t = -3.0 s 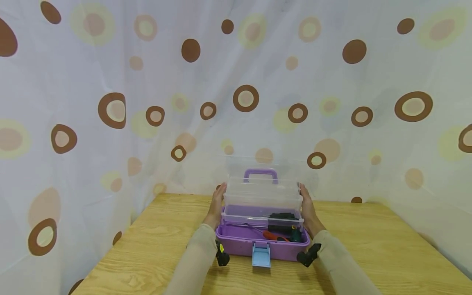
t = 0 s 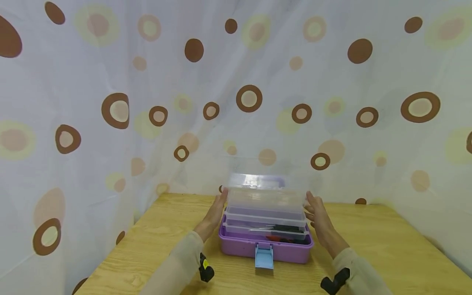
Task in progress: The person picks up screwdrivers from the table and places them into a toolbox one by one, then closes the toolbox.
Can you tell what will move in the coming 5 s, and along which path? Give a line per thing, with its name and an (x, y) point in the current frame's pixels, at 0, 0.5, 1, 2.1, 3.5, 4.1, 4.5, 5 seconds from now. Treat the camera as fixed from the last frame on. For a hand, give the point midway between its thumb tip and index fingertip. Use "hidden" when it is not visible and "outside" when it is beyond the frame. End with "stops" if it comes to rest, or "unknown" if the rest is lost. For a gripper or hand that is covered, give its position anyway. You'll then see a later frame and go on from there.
left hand: (232, 188) (230, 194) (232, 205) (233, 215) (231, 212) (249, 207) (260, 225) (263, 234)
right hand: (311, 193) (309, 202) (309, 206) (306, 222) (313, 216) (318, 227) (293, 249) (274, 257)

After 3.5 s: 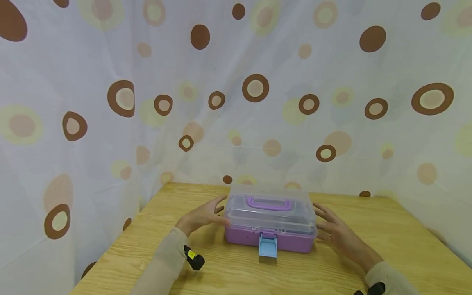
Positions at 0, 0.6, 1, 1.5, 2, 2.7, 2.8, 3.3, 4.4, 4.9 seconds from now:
left hand: (236, 203) (255, 198) (265, 216) (268, 224) (269, 226) (270, 224) (270, 224) (270, 221) (271, 216) (271, 216)
right hand: (318, 209) (323, 219) (298, 240) (279, 248) (276, 248) (276, 245) stops

